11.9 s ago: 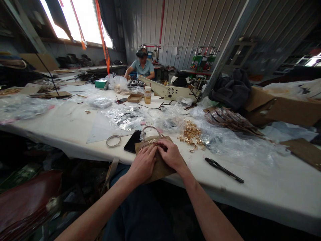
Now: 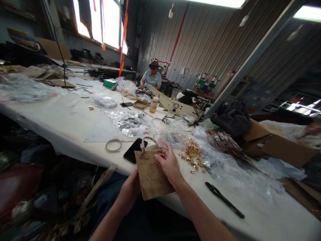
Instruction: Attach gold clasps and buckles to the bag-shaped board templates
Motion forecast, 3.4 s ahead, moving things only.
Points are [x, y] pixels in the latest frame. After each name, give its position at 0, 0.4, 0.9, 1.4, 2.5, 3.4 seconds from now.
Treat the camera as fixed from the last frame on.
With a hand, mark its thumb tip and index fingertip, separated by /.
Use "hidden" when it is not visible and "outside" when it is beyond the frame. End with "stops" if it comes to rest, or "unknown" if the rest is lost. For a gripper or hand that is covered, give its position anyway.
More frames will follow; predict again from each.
brown bag-shaped template with handle: [153, 174] [158, 179] [163, 176] stops
left hand: [138, 169]/[150, 170] [147, 174]/[150, 174] [150, 168]/[150, 168] [150, 164]/[145, 168] [146, 166]/[143, 169] [146, 166]/[143, 170]
right hand: [156, 155]/[165, 143] [162, 155]/[165, 151] [172, 155]/[174, 157] stops

